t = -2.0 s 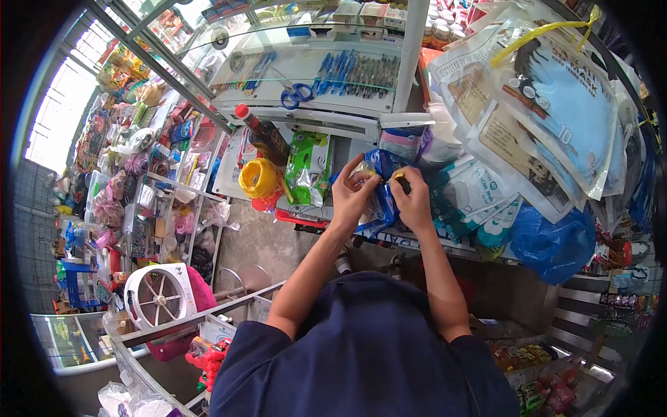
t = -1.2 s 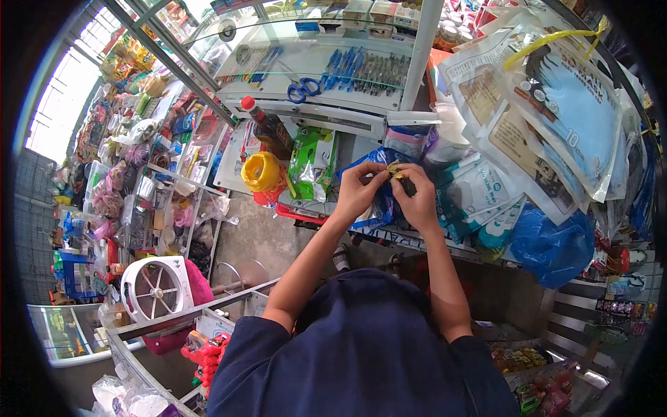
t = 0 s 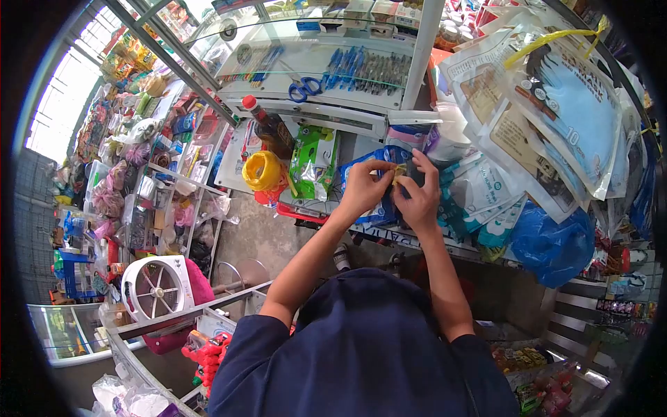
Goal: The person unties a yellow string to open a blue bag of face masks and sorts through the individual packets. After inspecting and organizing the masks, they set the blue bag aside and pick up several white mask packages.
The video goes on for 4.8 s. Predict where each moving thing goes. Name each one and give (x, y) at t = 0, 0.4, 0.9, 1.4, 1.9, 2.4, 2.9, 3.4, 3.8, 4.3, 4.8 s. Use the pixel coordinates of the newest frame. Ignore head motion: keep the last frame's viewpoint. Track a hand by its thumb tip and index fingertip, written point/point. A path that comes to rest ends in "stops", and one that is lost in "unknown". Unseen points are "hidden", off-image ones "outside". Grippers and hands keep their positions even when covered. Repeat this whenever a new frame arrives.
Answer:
left hand: (391, 174)/(391, 169) (394, 177)/(392, 171) (392, 181)/(395, 173) (398, 169)/(404, 166) (401, 164)/(402, 159) (398, 180)/(400, 174) (402, 177)/(403, 175) (401, 172)/(400, 172) stops
right hand: (398, 184)/(401, 179) (402, 179)/(405, 173) (404, 183)/(407, 178) (412, 173)/(414, 171) (408, 177)/(414, 172) (407, 180)/(411, 172) (408, 175)/(407, 172) (407, 178)/(408, 167) (413, 172)/(411, 176) (404, 182)/(401, 181) (400, 179)/(402, 174)

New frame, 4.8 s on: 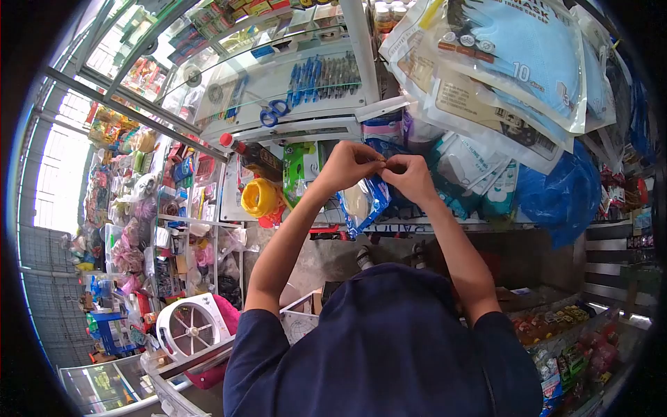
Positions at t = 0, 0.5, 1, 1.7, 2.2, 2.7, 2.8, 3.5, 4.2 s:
bundle of blue mask packets with yellow string: (367, 196) (371, 196) (370, 197) (363, 197) (370, 196) (370, 197) (366, 196) (393, 207) (392, 201)
left hand: (381, 165)/(380, 163) (372, 167)/(374, 164) (372, 165)/(373, 163) (373, 163)/(373, 160) (378, 164)/(377, 158) (379, 165)/(377, 159) (380, 164)/(379, 158) (401, 163)/(399, 158) (390, 165)/(386, 166)
right hand: (381, 172)/(384, 167) (376, 169)/(379, 165) (386, 170)/(382, 171) (380, 173)/(377, 171) (392, 160)/(387, 157) (387, 165)/(388, 162) (386, 165)/(386, 169) (406, 161)/(407, 156) (397, 166)/(399, 169)

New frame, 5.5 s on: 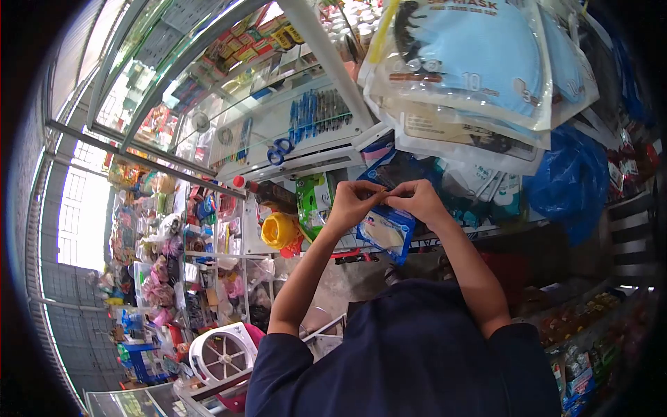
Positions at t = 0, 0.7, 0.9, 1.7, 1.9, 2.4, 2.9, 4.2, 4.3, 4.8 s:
bundle of blue mask packets with yellow string: (386, 222) (382, 224) (382, 224) (374, 196) (372, 193) (371, 197) (372, 200) (378, 209) (375, 207) (362, 252)
left hand: (383, 194)/(382, 191) (379, 194)/(382, 192) (378, 196)/(380, 193) (377, 200)/(377, 193) (379, 204)/(379, 197) (377, 207)/(377, 201) (367, 208)/(365, 206) (381, 223)/(360, 202) (390, 237)/(348, 198) (352, 268)/(343, 225)
right hand: (388, 201)/(389, 197) (384, 199)/(388, 196) (384, 197)/(392, 193) (381, 195)/(383, 195) (383, 198)/(383, 197) (381, 191)/(381, 194) (381, 187)/(384, 187) (379, 201)/(389, 201) (378, 199)/(388, 201) (358, 218)/(364, 225)

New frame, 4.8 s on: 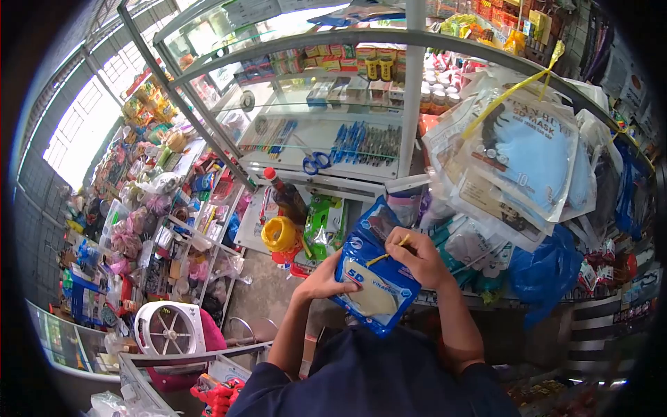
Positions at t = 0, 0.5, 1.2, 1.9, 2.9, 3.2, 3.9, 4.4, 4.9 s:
bundle of blue mask packets with yellow string: (375, 277) (386, 292) (400, 255) (383, 246) (356, 256) (358, 257) (363, 259) (392, 263) (428, 326)
left hand: (360, 290)/(357, 250) (369, 284)/(369, 268) (394, 254)/(387, 246) (358, 235)/(352, 227) (327, 249)/(323, 242) (327, 250)/(324, 243) (336, 249)/(335, 243) (377, 293)/(360, 232) (395, 337)/(445, 280)
right hand: (390, 247)/(391, 255) (409, 259)/(400, 248) (410, 242)/(406, 226) (406, 266)/(401, 229) (380, 235)/(385, 222) (386, 238)/(391, 226) (367, 256)/(371, 250) (410, 269)/(412, 265) (448, 330)/(451, 325)

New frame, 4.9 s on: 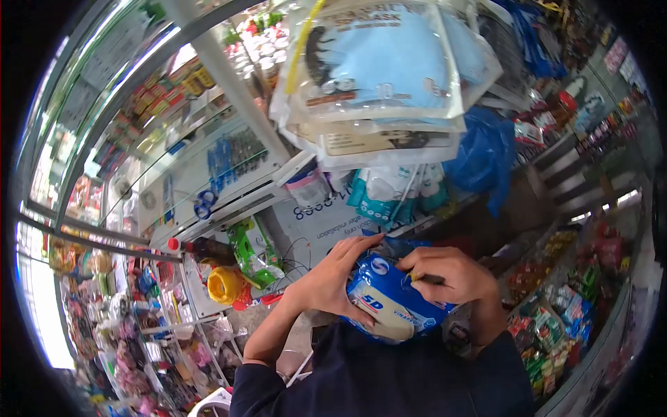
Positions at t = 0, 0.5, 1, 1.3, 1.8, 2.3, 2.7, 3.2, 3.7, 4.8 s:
bundle of blue mask packets with yellow string: (394, 295) (428, 285) (409, 262) (392, 275) (382, 306) (369, 296) (364, 275) (351, 269) (358, 299) (466, 221)
left hand: (371, 322)/(381, 239) (406, 312)/(413, 257) (405, 288)/(391, 253) (383, 303)/(367, 263) (371, 331)/(353, 278) (366, 329)/(319, 271) (352, 287)/(341, 284) (370, 296)/(357, 291) (351, 302)/(340, 298) (464, 249)/(460, 247)
right hand: (417, 287)/(416, 280) (438, 246)/(442, 244) (443, 256)/(438, 209) (417, 278)/(413, 237) (402, 284)/(391, 267) (392, 284)/(394, 279) (381, 280)/(383, 274) (386, 289)/(384, 276) (375, 292)/(380, 282) (488, 242)/(490, 235)

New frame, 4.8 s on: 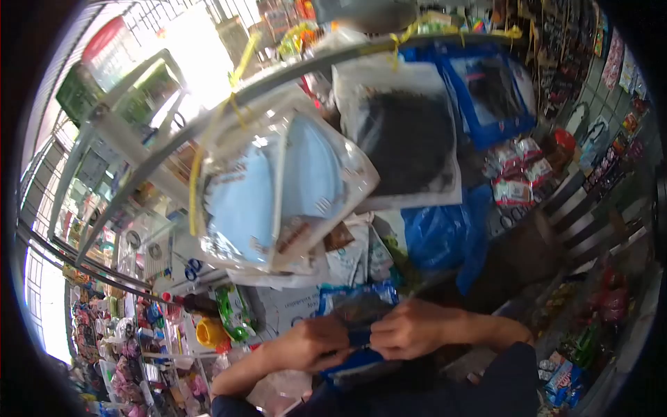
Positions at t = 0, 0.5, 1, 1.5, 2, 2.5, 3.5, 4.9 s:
bundle of blue mask packets with yellow string: (356, 329) (378, 318) (334, 317) (397, 319) (481, 318) (498, 321) (488, 239) (453, 214)
blue plastic bag: (445, 236) (445, 236) (445, 236) (445, 236) (445, 236) (455, 223) (455, 210) (450, 230)
left hand: (348, 353)/(342, 352) (372, 337)/(368, 332) (329, 343)/(324, 341) (405, 348)/(414, 341) (482, 327)/(486, 321) (452, 248)/(446, 243) (448, 241)/(439, 228) (445, 243)/(444, 244)
right hand: (379, 350)/(384, 344) (397, 328)/(402, 322) (363, 336)/(358, 332) (397, 359)/(416, 311) (486, 325)/(491, 312) (501, 289)/(495, 282) (513, 216)/(512, 215) (456, 219)/(467, 204)

